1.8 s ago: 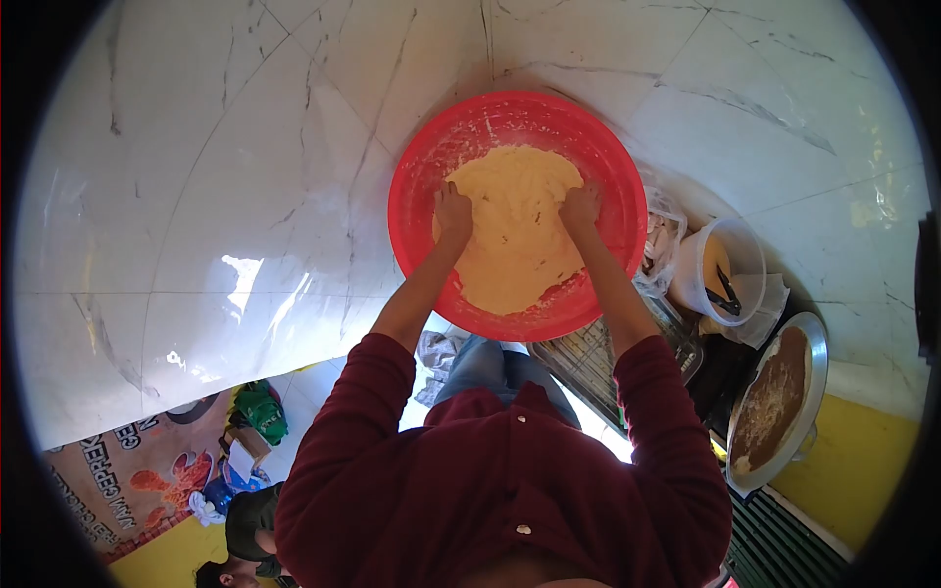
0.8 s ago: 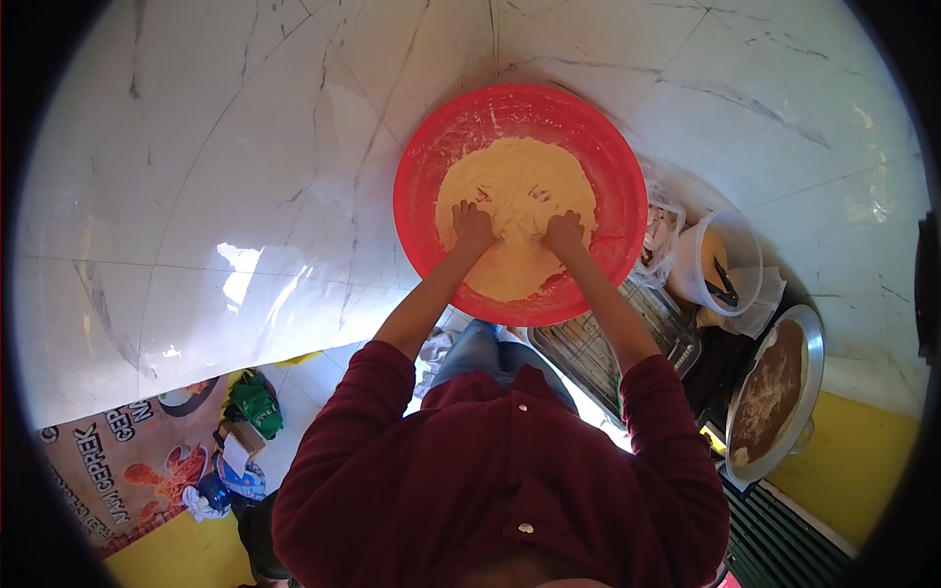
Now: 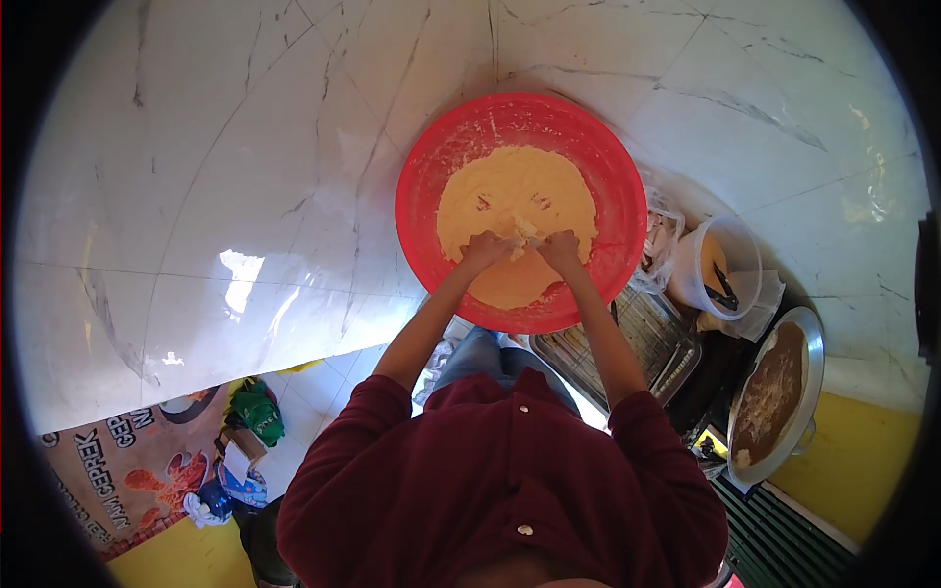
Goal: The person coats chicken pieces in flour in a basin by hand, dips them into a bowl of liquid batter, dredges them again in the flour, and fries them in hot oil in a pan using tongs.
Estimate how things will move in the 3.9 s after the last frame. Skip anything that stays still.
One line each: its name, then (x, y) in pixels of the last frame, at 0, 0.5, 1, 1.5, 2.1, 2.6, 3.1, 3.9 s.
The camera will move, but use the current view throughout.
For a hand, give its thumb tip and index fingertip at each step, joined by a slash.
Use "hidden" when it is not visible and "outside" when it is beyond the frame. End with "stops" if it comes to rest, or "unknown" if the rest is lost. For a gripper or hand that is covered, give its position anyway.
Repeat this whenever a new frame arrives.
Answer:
metal tongs with green grips: (615, 318) (615, 318) (615, 318) (615, 318) (615, 318) (615, 318) (615, 318) (640, 358)
left hand: (512, 241)/(498, 248) (498, 242)/(469, 239) (488, 260)/(472, 252) (514, 243)/(497, 241) (503, 190)/(490, 188) (514, 226)/(503, 232) (602, 329)/(605, 306) (618, 383)/(614, 369)
right hand: (530, 244)/(550, 244) (536, 270)/(554, 257) (539, 260)/(549, 256) (540, 240)/(552, 244) (539, 194)/(552, 190) (547, 224)/(561, 225) (612, 306)/(623, 301) (629, 396)/(661, 385)

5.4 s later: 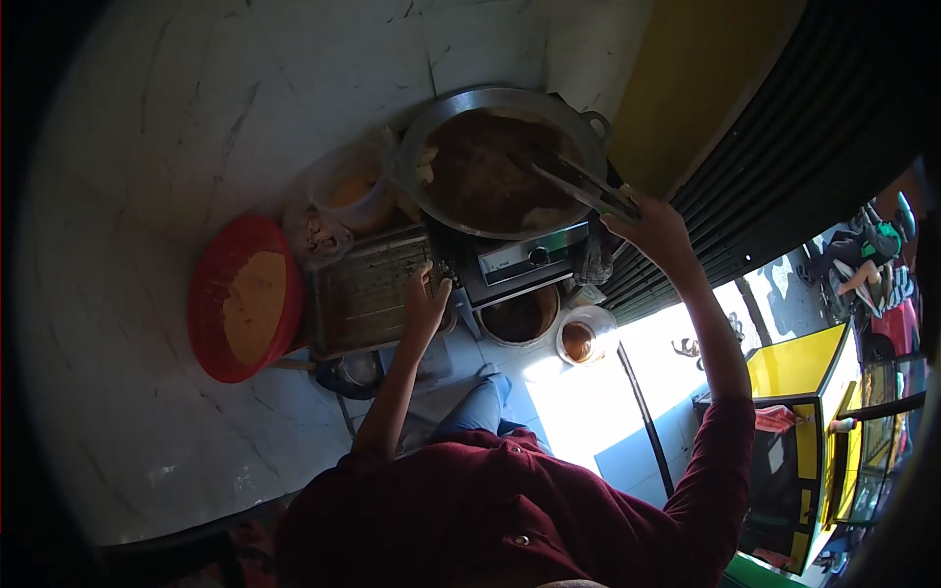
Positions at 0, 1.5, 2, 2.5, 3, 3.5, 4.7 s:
metal tongs with green grips: (585, 187) (565, 149) (585, 152) (593, 155) (596, 151) stops
golden fried chicken piece: hidden (508, 134) (531, 142) (559, 154) (564, 149) stops
left hand: (449, 283)/(428, 264) (454, 277)/(446, 278) (456, 273)/(439, 267) (539, 265)/(541, 273) (533, 262)/(543, 266) (532, 264)/(544, 265) (480, 272)/(467, 268)
right hand: (610, 217)/(624, 195) (590, 157)/(600, 149) (613, 159)/(622, 148) (624, 161)/(630, 148) (630, 156)/(635, 140) (634, 156)/(632, 136) (624, 149)/(631, 135)

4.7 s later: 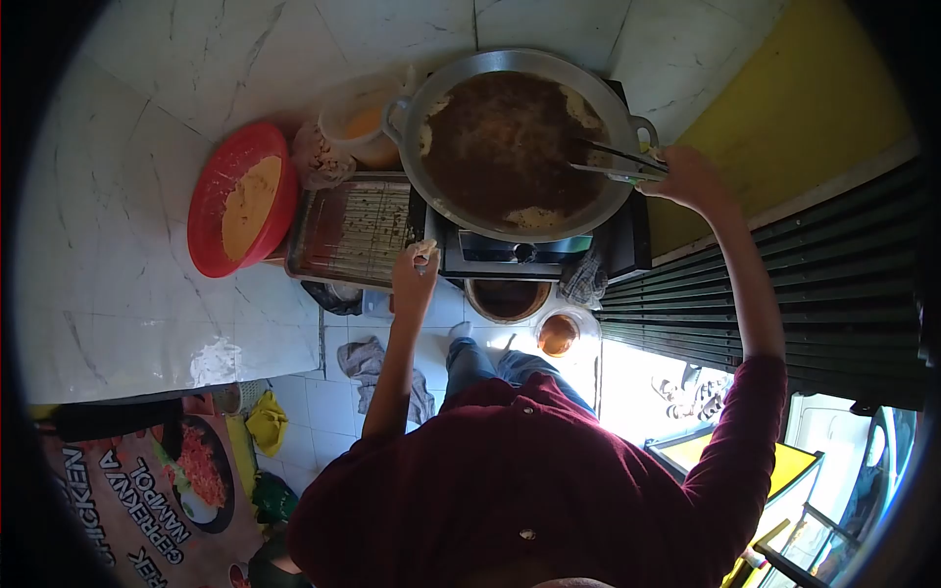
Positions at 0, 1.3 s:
metal tongs with green grips: (617, 162) (629, 211)
left hand: (438, 256)/(429, 246) (413, 255)/(406, 255)
right hand: (647, 185)/(665, 170) (667, 255)/(678, 257)

